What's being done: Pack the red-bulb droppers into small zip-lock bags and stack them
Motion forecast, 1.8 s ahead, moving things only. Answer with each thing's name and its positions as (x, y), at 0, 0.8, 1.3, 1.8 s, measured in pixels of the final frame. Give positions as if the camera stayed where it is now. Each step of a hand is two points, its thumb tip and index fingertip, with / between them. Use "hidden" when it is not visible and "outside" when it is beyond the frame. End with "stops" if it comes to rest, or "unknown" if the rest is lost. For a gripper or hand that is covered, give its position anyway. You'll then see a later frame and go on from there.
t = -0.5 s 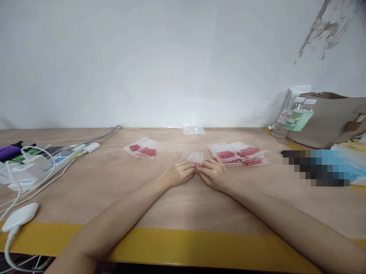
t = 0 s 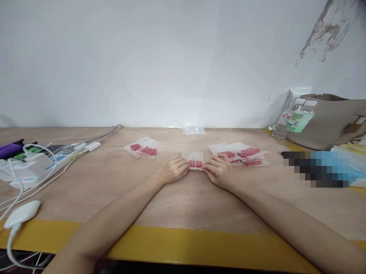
zip-lock bag of red-bulb droppers: (193, 161) (195, 163) (229, 153) (228, 151)
zip-lock bag of red-bulb droppers: (149, 148) (149, 148) (149, 147) (193, 158)
left hand: (190, 168)/(190, 169) (191, 181)/(195, 163) (158, 153)/(153, 151) (194, 173)/(193, 160)
right hand: (205, 168)/(203, 169) (207, 170)/(205, 171) (238, 157)/(242, 156) (207, 171)/(204, 167)

